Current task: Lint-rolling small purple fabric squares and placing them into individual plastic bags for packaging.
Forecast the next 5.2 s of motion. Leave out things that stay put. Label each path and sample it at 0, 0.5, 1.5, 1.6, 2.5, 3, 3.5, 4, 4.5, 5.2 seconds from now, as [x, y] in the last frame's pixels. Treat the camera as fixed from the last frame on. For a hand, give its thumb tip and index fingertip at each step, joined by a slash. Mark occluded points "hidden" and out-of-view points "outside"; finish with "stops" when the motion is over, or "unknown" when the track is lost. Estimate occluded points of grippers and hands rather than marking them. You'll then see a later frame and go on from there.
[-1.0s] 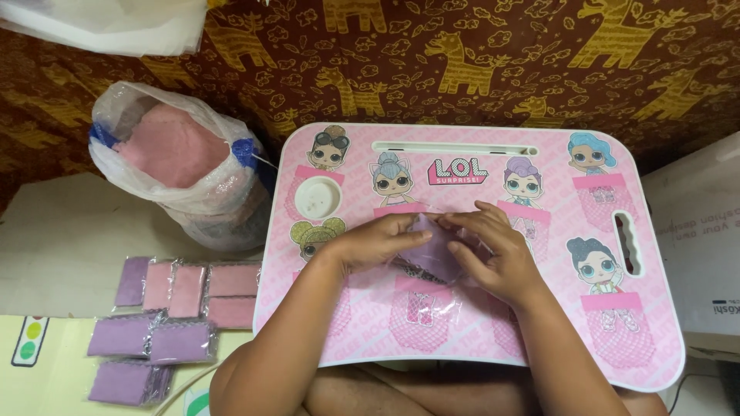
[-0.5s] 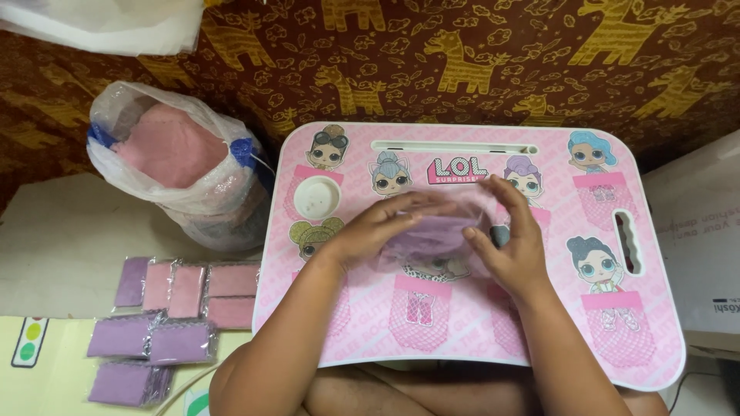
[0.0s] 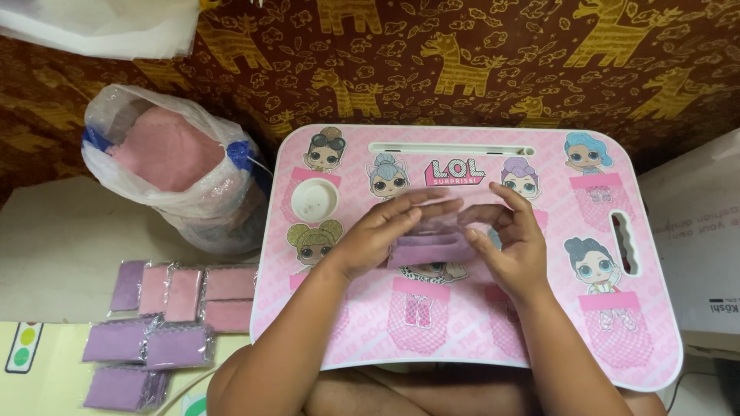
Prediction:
purple fabric square in clear plastic bag: [431, 240] [432, 233] [441, 227] [442, 229] [438, 234] [427, 229] [427, 229] [426, 228] [429, 225] [430, 215]
left hand: [424, 213]/[457, 194] [418, 209]/[430, 185] [414, 224]/[413, 211] [414, 224]/[413, 213] [413, 215]/[418, 205] [401, 204]/[410, 196] [398, 207]/[407, 192] [393, 205]/[405, 189] [387, 205]/[403, 201] [406, 215]/[411, 187]
right hand: [468, 231]/[494, 183] [468, 219]/[497, 171] [479, 208]/[495, 172] [478, 207]/[494, 172] [472, 211]/[487, 175] [471, 214]/[473, 188] [471, 213]/[471, 193] [468, 213]/[469, 193] [478, 221]/[465, 216] [467, 217]/[471, 188]

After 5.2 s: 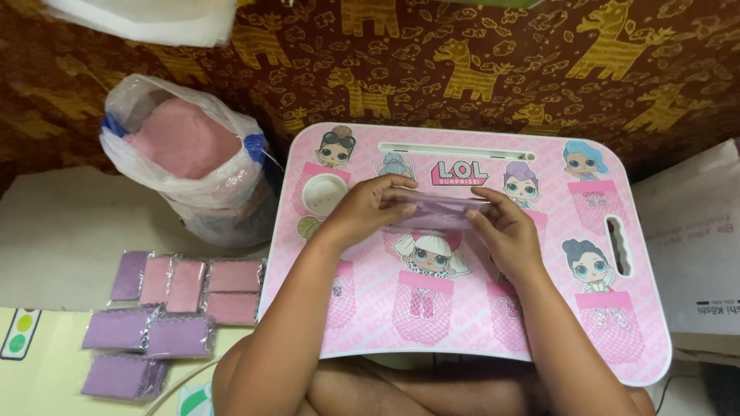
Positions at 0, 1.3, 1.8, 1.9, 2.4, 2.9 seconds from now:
purple fabric square in clear plastic bag: [435, 213] [255, 284] [194, 301] [189, 305] [178, 316] [178, 315]
left hand: [412, 211]/[418, 185] [221, 295]/[225, 282] [147, 316]/[153, 303] [146, 317]/[151, 306] [138, 325]/[145, 324] [142, 328]/[155, 311]
right hand: [470, 216]/[474, 189] [281, 277]/[285, 221] [226, 296]/[212, 259] [224, 301]/[210, 269] [214, 297]/[195, 274] [200, 299]/[184, 258]

